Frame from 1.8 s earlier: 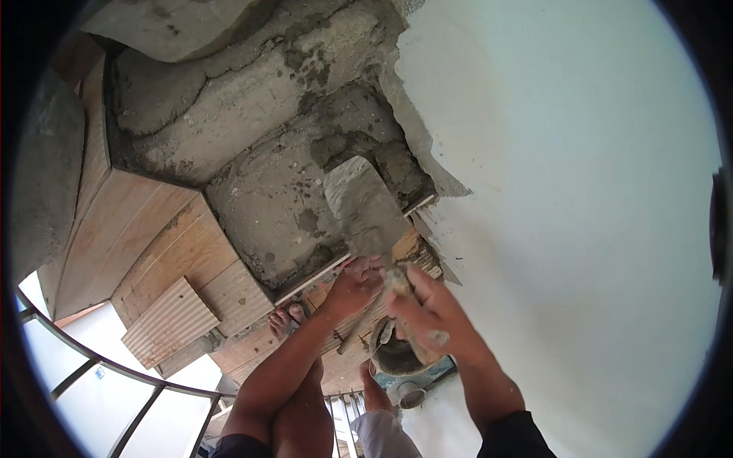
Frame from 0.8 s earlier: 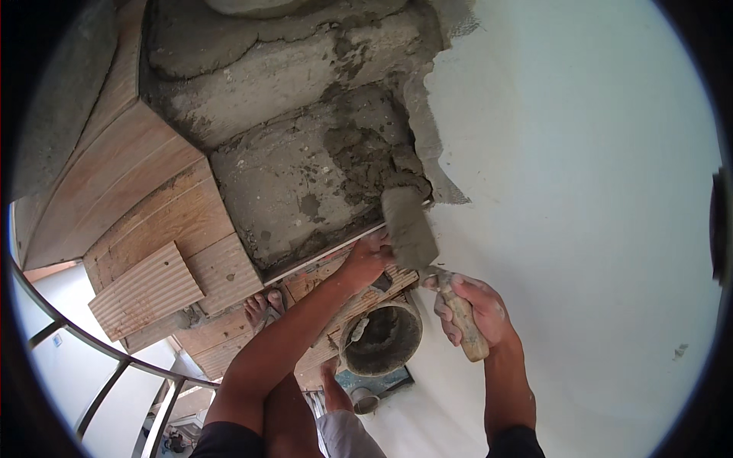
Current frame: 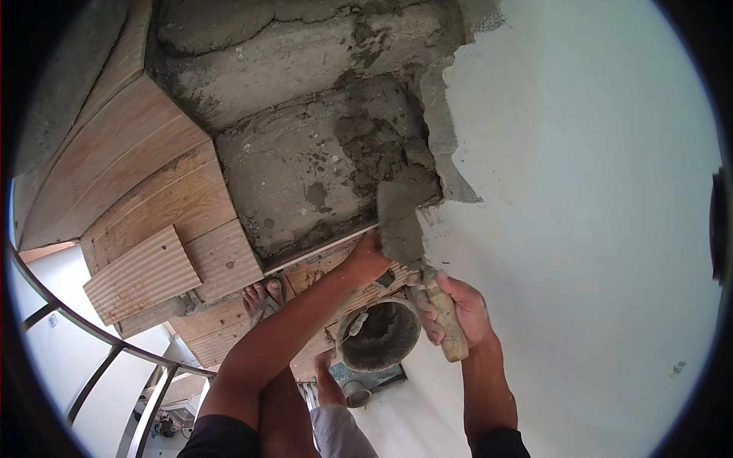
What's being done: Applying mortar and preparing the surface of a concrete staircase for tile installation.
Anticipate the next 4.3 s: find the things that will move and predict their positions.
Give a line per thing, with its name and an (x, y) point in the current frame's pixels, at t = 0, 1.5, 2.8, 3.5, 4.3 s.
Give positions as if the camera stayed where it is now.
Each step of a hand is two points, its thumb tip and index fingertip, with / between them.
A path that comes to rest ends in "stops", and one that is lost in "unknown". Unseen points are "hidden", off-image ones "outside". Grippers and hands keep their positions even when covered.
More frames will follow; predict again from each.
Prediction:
wooden-handled mortar trowel: (412, 254) (423, 239) (414, 230) (433, 251) (441, 303)
left hand: (405, 250)/(407, 225) (404, 252)/(411, 226) (391, 252)/(396, 231) (387, 251)/(396, 228) (377, 255)/(385, 226)
right hand: (449, 269)/(416, 280) (439, 280)/(432, 278) (442, 254)/(457, 260) (460, 268)/(455, 284) (439, 351)/(446, 347)

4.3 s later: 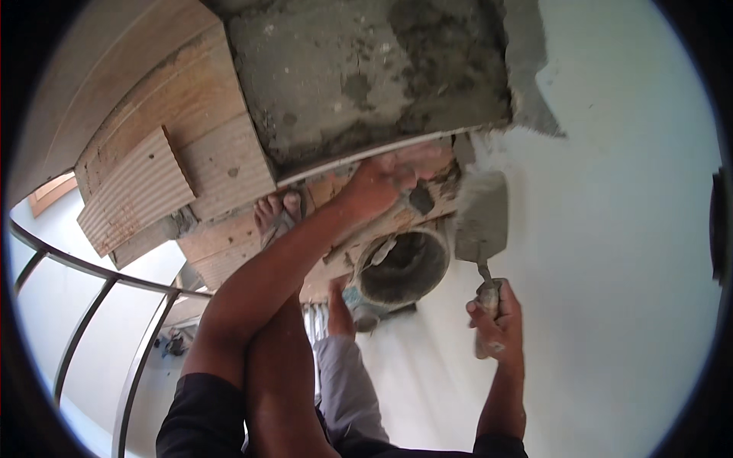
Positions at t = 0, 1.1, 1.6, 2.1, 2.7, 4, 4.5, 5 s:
wooden-handled mortar trowel: (481, 246) (372, 277) (367, 268) (384, 282) (484, 239) (474, 142) (452, 140) (453, 150)
left hand: (415, 176)/(428, 144) (350, 281)/(342, 266) (346, 303)/(343, 254) (353, 278)/(351, 268) (373, 184)/(380, 160) (378, 183)/(392, 160) stops
right hand: (469, 303)/(477, 299) (364, 301)/(369, 291) (355, 292)/(364, 279) (395, 317)/(394, 305) (462, 295)/(475, 275) (546, 220)/(536, 180) (536, 211)/(525, 179) (521, 229)/(512, 190)

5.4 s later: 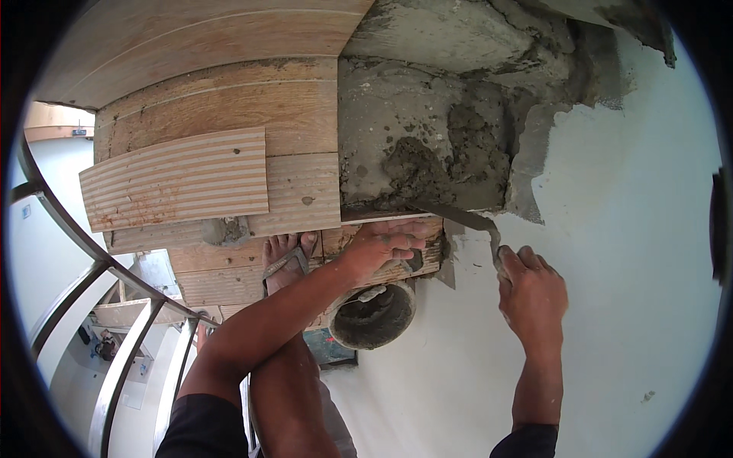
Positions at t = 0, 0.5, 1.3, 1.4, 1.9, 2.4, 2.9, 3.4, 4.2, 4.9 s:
wooden-handled mortar trowel: (475, 222) (501, 216) (477, 292) (454, 322) (382, 316) (362, 324) (367, 320) (356, 320) (388, 317) (353, 325)
left hand: (411, 239)/(422, 224) (414, 240)/(423, 224) (392, 237)/(403, 213) (401, 241)/(411, 218) (330, 335)/(326, 300) (338, 340)/(338, 296) (349, 337)/(339, 314) (333, 335)/(327, 316) (354, 341)/(347, 326) (344, 343)/(340, 330)
right hand: (517, 282)/(515, 259) (499, 275)/(508, 257) (469, 331)/(477, 335) (430, 360)/(438, 361) (370, 337)/(378, 332) (346, 345)/(350, 341) (363, 331)/(368, 329) (344, 347)/(348, 341) (373, 337)/(380, 331) (337, 342)/(337, 338)

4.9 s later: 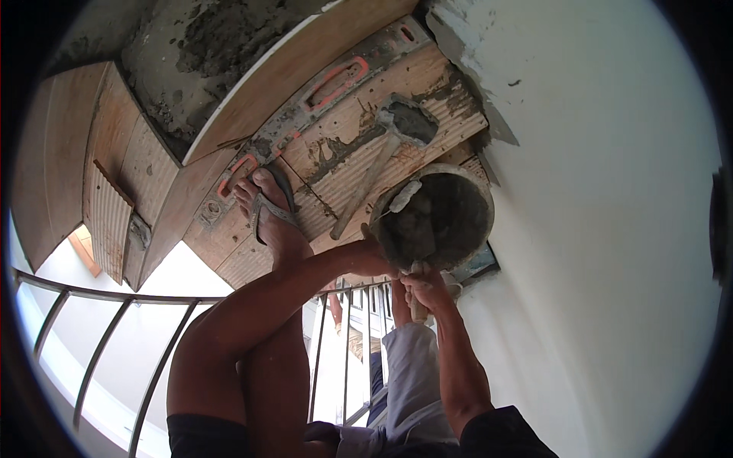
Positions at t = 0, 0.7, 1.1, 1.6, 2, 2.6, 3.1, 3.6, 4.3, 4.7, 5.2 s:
wooden-handled mortar trowel: (419, 248) (452, 233) (433, 244) (419, 249) (406, 236) (403, 238) (410, 247) (422, 238) (418, 238) (425, 252) (469, 271)
left hand: (397, 280)/(400, 261) (401, 274)/(398, 250) (395, 277)/(392, 254) (395, 276)/(388, 263) (392, 285)/(373, 237) (381, 285)/(368, 237) (374, 280)/(365, 236) (387, 275)/(363, 246) (373, 275)/(359, 254) (360, 271)/(356, 247) (354, 226)/(359, 218)
right hand: (403, 276)/(405, 271) (445, 267)/(454, 249) (424, 273)/(428, 262) (414, 269)/(418, 255) (402, 266)/(405, 252) (404, 274)/(408, 257) (416, 284)/(415, 272) (421, 270)/(425, 262) (440, 273)/(440, 258) (456, 285)/(448, 261) (469, 329)/(472, 311)

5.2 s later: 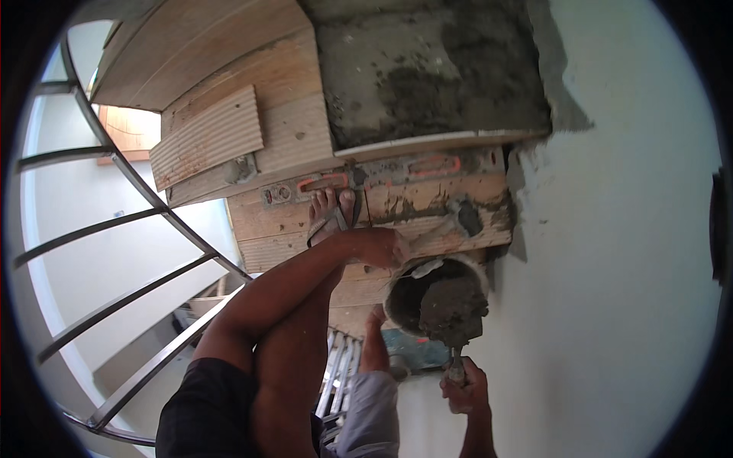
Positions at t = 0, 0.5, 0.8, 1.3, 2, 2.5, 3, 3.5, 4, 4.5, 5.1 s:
wooden-handled mortar trowel: (456, 334) (481, 150) (465, 136) (513, 75) (519, 69) (496, 173) (456, 315) (435, 276) (450, 281) (450, 281) (431, 297)
left hand: (385, 268)/(389, 264) (415, 211)/(424, 190) (421, 221)/(435, 198) (416, 223)/(430, 199) (419, 224)/(432, 205) (415, 259)/(425, 244) (363, 308)/(364, 269) (412, 273)/(407, 249) (411, 274)/(405, 250) (420, 278)/(406, 253) (418, 276)/(402, 257)
right hand: (440, 378)/(446, 367) (410, 206)/(436, 194) (466, 198)/(484, 190) (515, 91)/(523, 102) (510, 81)/(521, 97) (487, 217)/(486, 237) (439, 355)/(453, 342) (435, 295)/(444, 290) (437, 302)/(443, 299) (434, 302)/(439, 294) (418, 315)/(422, 311)

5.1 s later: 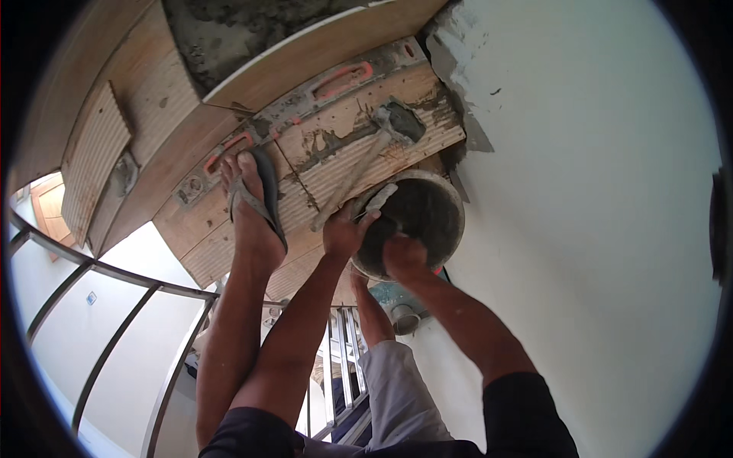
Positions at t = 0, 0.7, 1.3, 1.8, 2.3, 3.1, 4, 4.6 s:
wooden-handled mortar trowel: (401, 232) (440, 212) (401, 266) (402, 232) (417, 230) (429, 206) (426, 210) (430, 248)
left hand: (376, 214)/(351, 200) (375, 213)/(350, 199) (379, 218)/(351, 201) (376, 217)/(352, 201) (378, 219)/(354, 202) (374, 215)/(348, 201) (378, 217)/(351, 198) (393, 234)/(369, 219)
right hand: (395, 257)/(397, 251) (427, 241)/(431, 236) (389, 269)/(394, 274) (410, 231)/(411, 235) (406, 251)/(415, 247) (413, 231)/(416, 230) (419, 240)/(420, 236) (426, 272)/(429, 259)

